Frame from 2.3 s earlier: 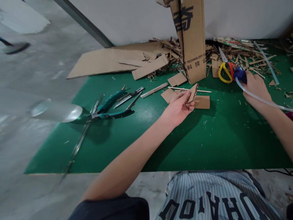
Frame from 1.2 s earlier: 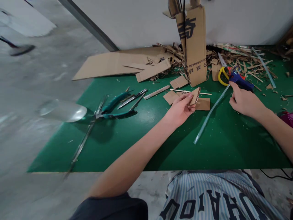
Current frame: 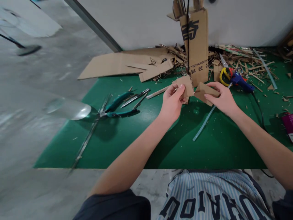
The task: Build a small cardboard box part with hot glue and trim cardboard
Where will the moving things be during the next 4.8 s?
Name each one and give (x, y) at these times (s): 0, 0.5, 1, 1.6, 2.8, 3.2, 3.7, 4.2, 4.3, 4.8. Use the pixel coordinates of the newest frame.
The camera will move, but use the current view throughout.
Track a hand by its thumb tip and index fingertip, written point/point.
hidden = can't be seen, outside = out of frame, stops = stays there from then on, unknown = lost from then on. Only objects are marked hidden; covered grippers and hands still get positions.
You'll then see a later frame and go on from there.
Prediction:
small plain cardboard piece: (185, 86) (187, 88) (192, 90) (191, 90) (191, 89) (190, 89) (191, 90) (191, 91) stops
left hand: (185, 83)/(181, 88) (189, 89)/(183, 89) (191, 94)/(188, 96) (191, 94)/(187, 97) (194, 92)/(182, 97) (193, 93)/(182, 97) (192, 93)/(182, 97) stops
right hand: (206, 96)/(206, 87) (206, 95)/(203, 85) (207, 94)/(201, 84) (207, 95)/(199, 86) (206, 91)/(203, 85) (205, 92)/(200, 87) stops

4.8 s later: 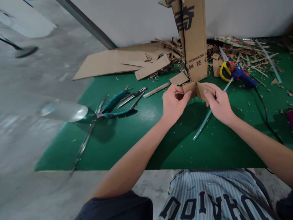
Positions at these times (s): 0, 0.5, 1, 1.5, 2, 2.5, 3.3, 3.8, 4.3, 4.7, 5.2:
small plain cardboard piece: (190, 89) (190, 90) (190, 87) (193, 89) (192, 90) (182, 82) (165, 86) (156, 83) (161, 77) (171, 75) (171, 76)
rectangular cardboard piece: (205, 91) (205, 91) (205, 91) (203, 92) (201, 94) (199, 86) (179, 89) (170, 84) (175, 77) (182, 76) (183, 77)
left hand: (190, 92)/(180, 96) (191, 92)/(181, 96) (189, 91)/(184, 92) (189, 94)/(188, 97) (189, 95)/(188, 98) (187, 87)/(177, 90) (168, 88)/(160, 89) (161, 88)/(154, 88) (166, 83)/(159, 82) (172, 79)/(164, 79) (166, 83)/(158, 75)
right hand: (203, 90)/(199, 86) (203, 91)/(199, 87) (198, 97)/(197, 85) (200, 100)/(196, 87) (201, 101)/(197, 89) (219, 76)/(214, 74) (206, 91)/(204, 86) (204, 93)/(202, 88) (203, 94)/(201, 89) stops

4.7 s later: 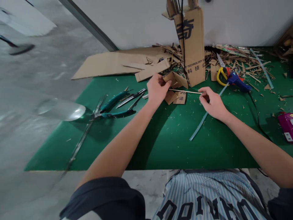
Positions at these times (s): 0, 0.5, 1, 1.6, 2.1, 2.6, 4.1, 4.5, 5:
blue hot glue gun: (235, 80) (235, 80) (235, 79) (237, 66) (233, 73) (226, 74) (227, 79) stops
long translucent glue stick: (206, 113) (206, 113) (206, 113) (208, 109) (198, 126) (197, 126) (196, 128) (192, 123) (191, 122)
plain cardboard square: (171, 97) (171, 97) (170, 97) (160, 101) stops
left hand: (171, 82)/(164, 82) (165, 86)/(158, 78) (172, 103)/(171, 101) (200, 97)/(199, 93) (223, 90)/(220, 96) (218, 90)/(214, 93) (220, 93)/(215, 94) (220, 91)/(215, 95) (218, 92)/(216, 96)
right hand: (200, 98)/(198, 93) (200, 98)/(197, 93) (237, 80)/(241, 71) (236, 78)/(240, 66) (231, 84)/(235, 66) (225, 88)/(230, 71) (227, 90)/(231, 72) stops

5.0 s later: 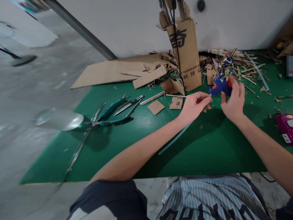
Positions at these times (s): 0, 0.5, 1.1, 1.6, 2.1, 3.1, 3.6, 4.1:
blue hot glue gun: (222, 83) (221, 84) (227, 89) (221, 91) (225, 93) (218, 97) stops
long translucent glue stick: (187, 128) (190, 128) (252, 130) (259, 133) (265, 126) (260, 109) stops
cardboard square with printed character: (177, 103) (177, 103) (181, 105) (192, 94) (189, 99) (187, 99) stops
left hand: (214, 97)/(212, 101) (215, 102)/(209, 101) (184, 111)/(179, 106) (187, 99)/(192, 83) (191, 100)/(189, 95) (188, 99)/(189, 93) stops
right hand: (223, 93)/(227, 78) (221, 94)/(226, 78) (215, 91)/(218, 90) (211, 95)/(214, 94) (211, 99)/(213, 99) (208, 106)/(211, 104) stops

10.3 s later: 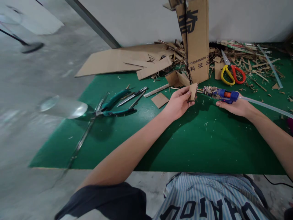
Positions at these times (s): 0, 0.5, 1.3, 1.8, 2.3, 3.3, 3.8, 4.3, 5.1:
long translucent glue stick: (267, 106) (266, 108) (267, 111) (265, 112) stops
right hand: (213, 104)/(222, 106) (212, 106)/(222, 108) (213, 104)/(215, 102) (212, 105)/(214, 103) unknown

